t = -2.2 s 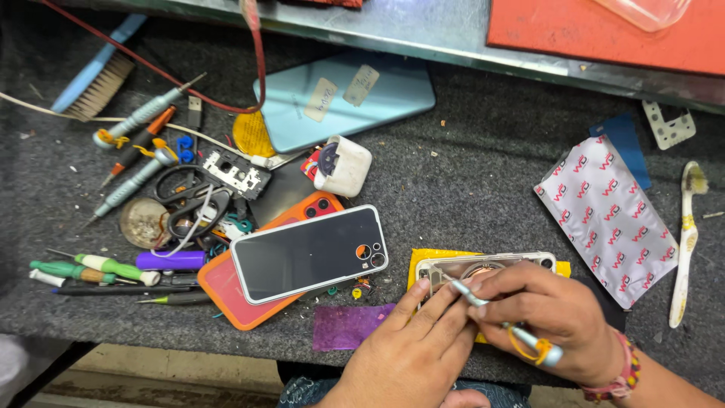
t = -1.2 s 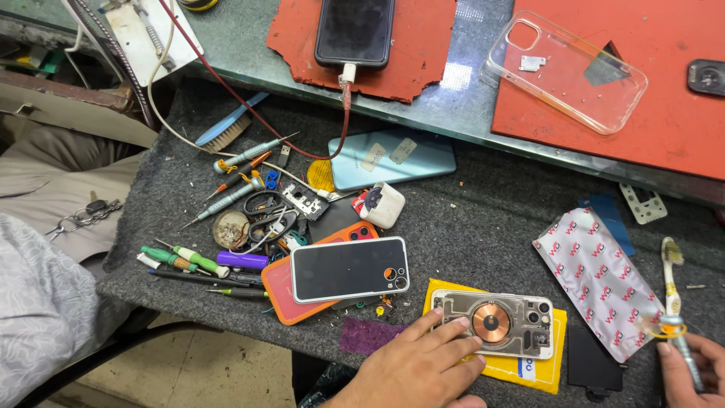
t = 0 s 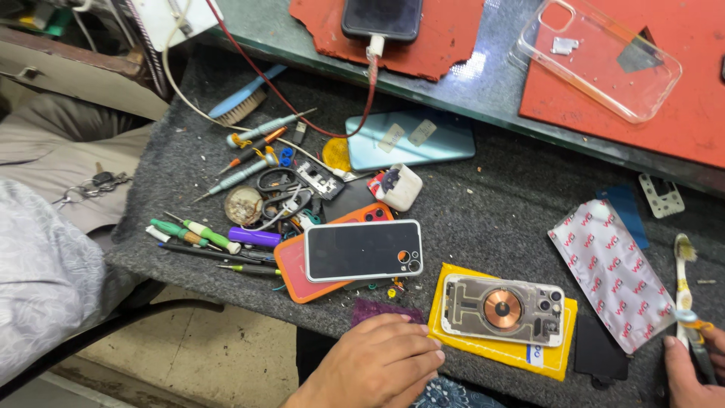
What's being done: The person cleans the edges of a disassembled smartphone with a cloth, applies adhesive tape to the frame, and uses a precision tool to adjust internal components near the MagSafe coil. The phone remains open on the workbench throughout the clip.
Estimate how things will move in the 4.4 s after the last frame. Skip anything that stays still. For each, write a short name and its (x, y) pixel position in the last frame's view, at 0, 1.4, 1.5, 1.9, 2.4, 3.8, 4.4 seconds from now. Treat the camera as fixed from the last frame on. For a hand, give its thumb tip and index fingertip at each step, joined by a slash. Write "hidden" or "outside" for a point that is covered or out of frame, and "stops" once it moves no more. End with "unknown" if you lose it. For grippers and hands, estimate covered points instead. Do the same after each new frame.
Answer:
silver precision screwdriver with yellow band: (693, 335) outside outside outside (577, 344) (515, 319) (512, 323)
left hand: (426, 380)/(434, 360) (453, 358)/(454, 324) (455, 362)/(453, 323) (463, 377)/(454, 316) (470, 371)/(460, 310) stops
right hand: (668, 342)/(695, 338) (706, 345)/(720, 349) outside outside (528, 339)/(545, 337) (471, 308)/(482, 302) (465, 309)/(480, 298)

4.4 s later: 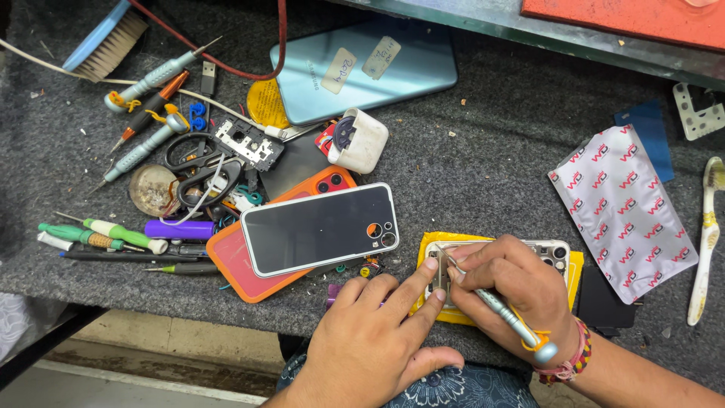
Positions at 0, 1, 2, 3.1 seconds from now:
silver precision screwdriver with yellow band: (506, 315) (504, 317) (539, 322) outside
right hand: (447, 291)/(464, 280) (448, 289)/(466, 282) (480, 282)/(498, 280) (714, 308)/(689, 323)

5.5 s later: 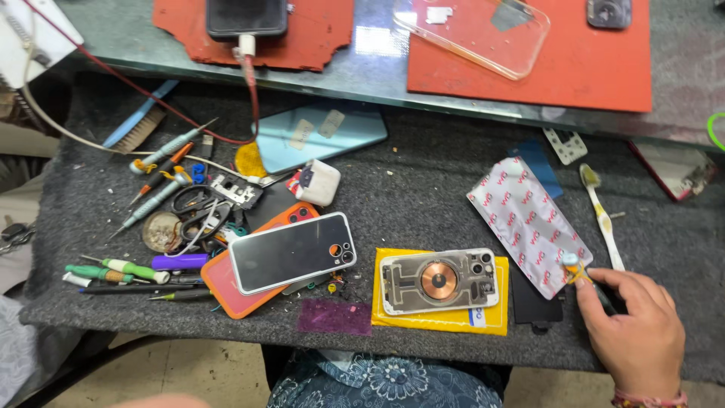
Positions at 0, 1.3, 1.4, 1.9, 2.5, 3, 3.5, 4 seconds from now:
phone in orange case: (224, 286) (224, 286) (224, 286) (224, 286) (253, 223) (257, 208) (250, 209) (244, 217)
black phone back panel with white rim: (292, 253) (292, 253) (292, 253) (292, 253) (302, 235) (314, 202) stops
white earbuds case: (318, 182) (318, 182) (318, 182) (318, 182) (321, 167) (348, 151) stops
left hand: (223, 356)/(217, 360) (142, 190)/(131, 171) (140, 192)/(128, 169) (215, 300)/(190, 251) (259, 278)/(245, 212) (271, 246)/(250, 180) (285, 282)/(285, 256) (256, 295)/(252, 276)

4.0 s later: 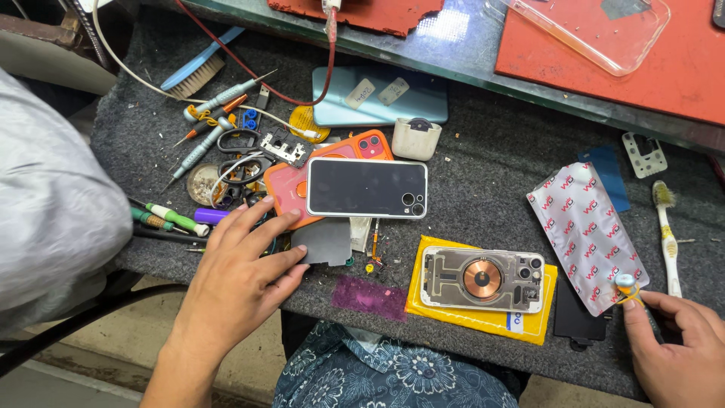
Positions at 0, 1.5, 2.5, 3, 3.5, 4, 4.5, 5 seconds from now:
silver precision screwdriver with yellow band: (634, 298) (623, 293) (617, 290) (616, 291) (616, 290) (628, 301) (631, 305) (625, 299)
left hand: (300, 273)/(299, 253) (140, 218)/(135, 206) (136, 215)/(135, 198) (139, 216)/(138, 200) (140, 215)/(138, 205) (143, 224)/(145, 220) (154, 238)/(158, 230) (151, 218)/(155, 213)
right hand: (633, 307)/(649, 308) (621, 304)/(633, 303) (615, 301)/(632, 296) (614, 296)/(631, 291) (613, 306)/(633, 293) (625, 314)/(642, 302) (627, 317)/(644, 301) (620, 310)/(638, 296)

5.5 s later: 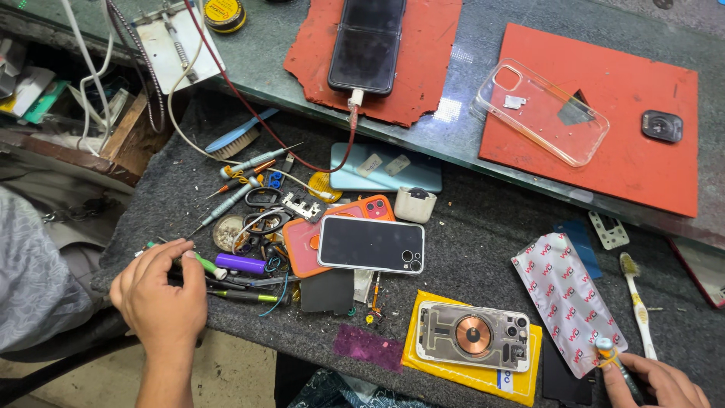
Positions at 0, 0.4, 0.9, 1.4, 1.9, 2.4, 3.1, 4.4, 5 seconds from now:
silver precision screwdriver with yellow band: (613, 359) (615, 363) (620, 363) (621, 364) (634, 377) outside (540, 354) (476, 328) (457, 325)
silver foil pouch with red logos: (569, 303) (569, 303) (569, 303) (569, 303) (569, 303) (563, 287) (530, 242) stops
left hand: (190, 255)/(191, 251) (191, 256)/(192, 252) (194, 255)/(195, 252) (206, 279)/(212, 255) (430, 386)/(440, 360) outside/(459, 365) outside/(463, 357) stops
right hand: (608, 376)/(628, 360) (610, 376)/(631, 365) (617, 379)/(638, 368) (615, 378)/(635, 369) (629, 380)/(648, 386) outside (524, 359)/(536, 355) (496, 353)/(489, 334) (476, 349)/(467, 330)

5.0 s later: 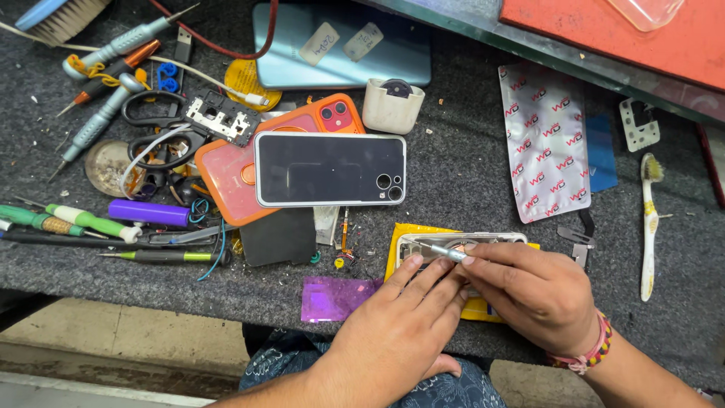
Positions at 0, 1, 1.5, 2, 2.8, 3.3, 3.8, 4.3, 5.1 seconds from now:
silver precision screwdriver with yellow band: (453, 255) (425, 262) (420, 248) (421, 244) (417, 248) (418, 244) (418, 245) (417, 251) (417, 245)
left hand: (452, 377)/(457, 290) (403, 306)/(400, 223) (401, 301)/(399, 227) stops
right hand: (476, 280)/(469, 262) (458, 293)/(439, 266) (453, 279)/(429, 252) (451, 274)/(431, 248) (449, 276)/(429, 253) (446, 274)/(427, 249) (445, 273)/(429, 250) (445, 277)/(427, 255) (442, 275)/(425, 249)

